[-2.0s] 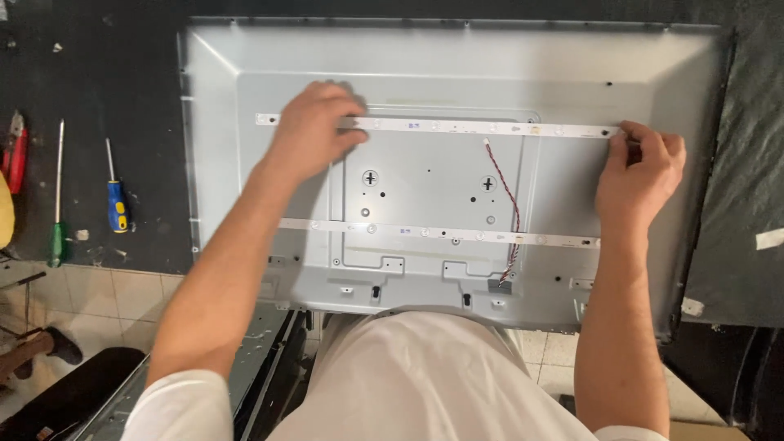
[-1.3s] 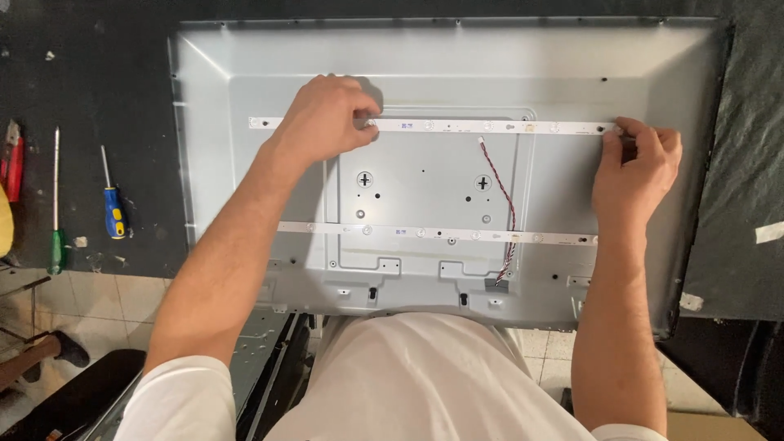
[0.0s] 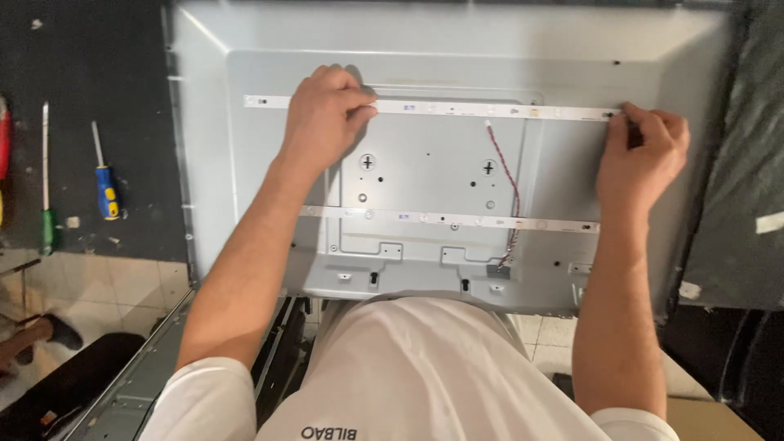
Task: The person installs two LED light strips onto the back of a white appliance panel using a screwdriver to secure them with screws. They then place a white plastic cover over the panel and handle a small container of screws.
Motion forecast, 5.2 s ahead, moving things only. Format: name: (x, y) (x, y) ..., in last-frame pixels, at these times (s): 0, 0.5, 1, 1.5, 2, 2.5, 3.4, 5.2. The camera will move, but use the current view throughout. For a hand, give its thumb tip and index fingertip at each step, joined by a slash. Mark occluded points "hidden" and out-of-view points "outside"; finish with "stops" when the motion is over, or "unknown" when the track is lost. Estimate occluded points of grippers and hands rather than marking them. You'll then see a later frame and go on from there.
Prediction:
blue and yellow screwdriver: (104, 181) (104, 181) (104, 181) (104, 181) (104, 181) (104, 181) (154, 94) hidden
left hand: (373, 109)/(375, 100) (372, 110)/(373, 104) (379, 108)/(377, 104) (374, 107)/(374, 99) (374, 105)/(375, 98) (373, 105)/(363, 91) (139, 125)/(134, 112) (626, 81)/(646, 103)
right hand: (621, 118)/(627, 105) (619, 120)/(626, 105) (619, 120)/(623, 106) (625, 118)/(626, 106) (621, 117)/(626, 103) (623, 116)/(627, 105) (675, 110)/(682, 97) (640, 136)/(666, 141)

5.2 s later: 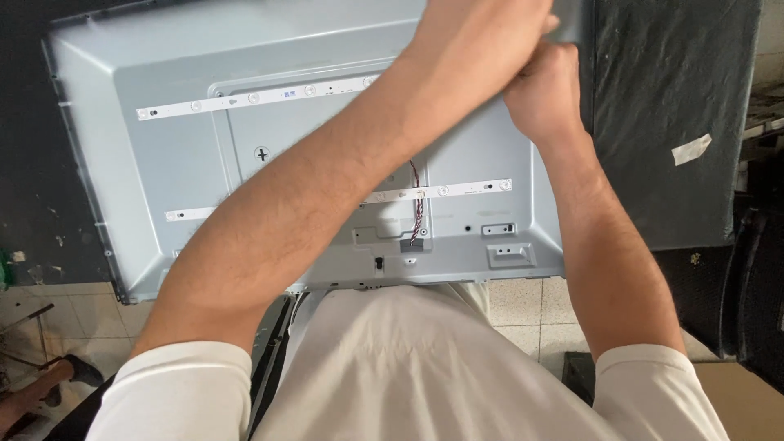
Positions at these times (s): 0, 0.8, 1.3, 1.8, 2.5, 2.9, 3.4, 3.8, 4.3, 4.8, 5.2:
blue and yellow screwdriver: hidden hidden hidden (255, 27) (40, 140) (53, 132) (67, 114) (98, 112) hidden hidden hidden
left hand: (490, 27)/(511, 45) (527, 35)/(526, 31) (505, 34)/outside (198, 18)/(193, 47) (59, 123)/(32, 131) (74, 114)/(46, 119) (96, 94)/(61, 113) (90, 127)/(124, 102) (137, 95)/(109, 111) (117, 118)/(136, 112) (114, 112)/(135, 111)
right hand: (525, 81)/(544, 81) (520, 72)/(538, 77) (514, 63)/(525, 70) (503, 32)/(502, 23) (522, 2)/(517, 18) (518, 40)/(515, 74) (495, 72)/(492, 80) (465, 88)/(466, 92) (449, 101)/(450, 104) (429, 118)/(431, 108) (420, 130)/(418, 132)

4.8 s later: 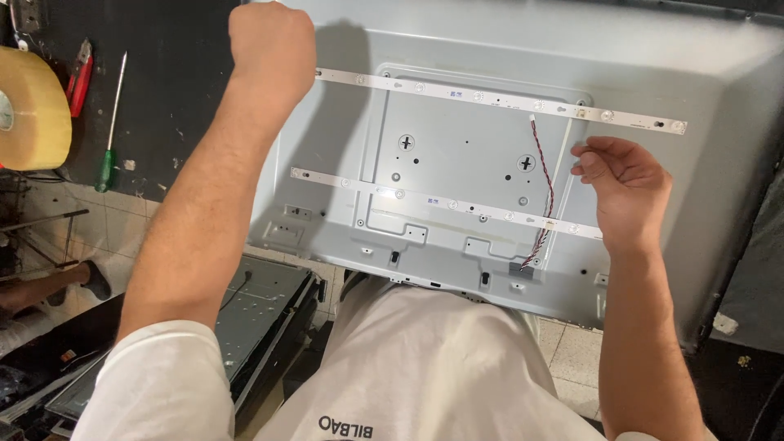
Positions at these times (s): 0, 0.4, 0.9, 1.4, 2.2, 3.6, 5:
blue and yellow screwdriver: hidden hidden (385, 81) (470, 132) (477, 141) hidden hidden
red and black connector wire: (551, 191) (551, 191) (551, 191) (551, 191) (551, 191) (551, 191) (542, 241)
left hand: (272, 65)/(292, 65) (273, 59)/(291, 63) (384, 105)/(373, 61) (464, 120)/(450, 98) (478, 135)/(463, 110) (525, 78)/(505, 80) (519, 70)/(509, 76)
right hand: (585, 154)/(589, 145) (574, 163)/(569, 164) (556, 162)/(539, 167) (533, 162)/(513, 169) (528, 155)/(505, 167) (526, 111)/(538, 114) (536, 127)/(534, 128)

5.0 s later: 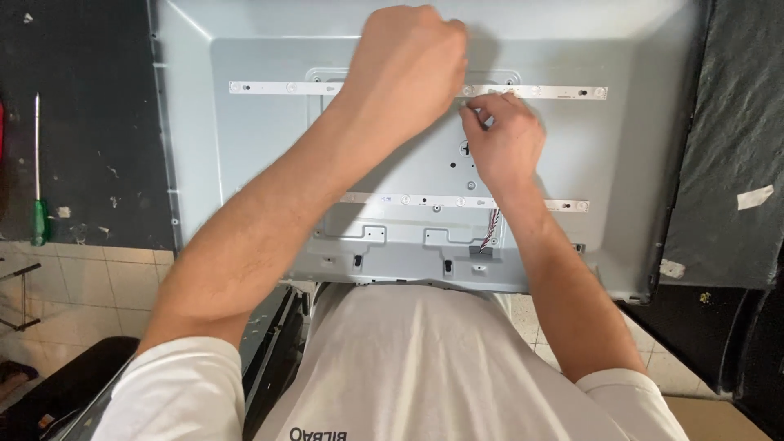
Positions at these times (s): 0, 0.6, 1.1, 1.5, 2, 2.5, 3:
blue and yellow screwdriver: hidden (346, 97) (338, 113) (342, 113) (325, 113) (44, 135) (104, 157)
red and black connector wire: (494, 220) (508, 189) (507, 192) (504, 191) (507, 172) stops
left hand: (440, 59)/(431, 67) (326, 93)/(328, 94) (314, 114)/(314, 105) (316, 114)/(317, 105) (299, 109)/(302, 106) (76, 164)/(65, 173) (115, 181)/(94, 181)
right hand: (473, 111)/(470, 112) (515, 114)/(508, 117) (511, 108)/(513, 110) (511, 102)/(516, 104) (513, 92)/(510, 89) (522, 96)/(519, 80) (482, 257)/(497, 230)

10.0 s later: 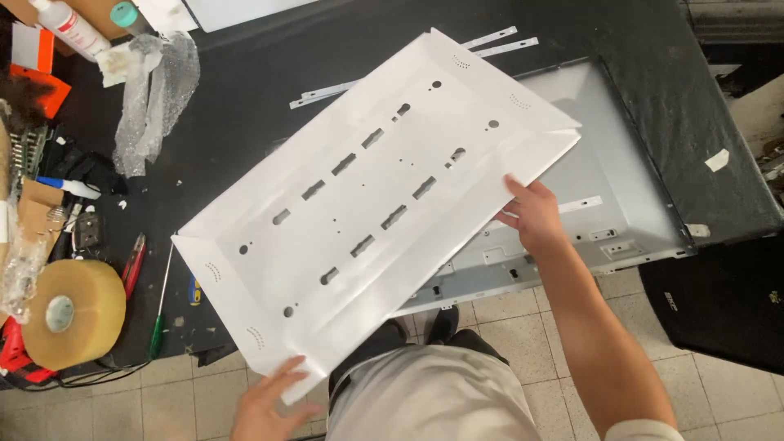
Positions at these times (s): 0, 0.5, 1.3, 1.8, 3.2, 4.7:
white perforated reflector sheet: (368, 190) (444, 202) stops
left hand: (310, 399)/(302, 374) (272, 293)/(255, 286) (290, 282)/(287, 285) (284, 282)/(278, 285) (282, 284)/(274, 283) (399, 231)/(380, 206)
right hand: (511, 173)/(506, 180) (582, 262)/(577, 280) (617, 248)/(620, 282) (571, 217)/(586, 200) (496, 180)/(502, 155) (438, 130)/(456, 103)

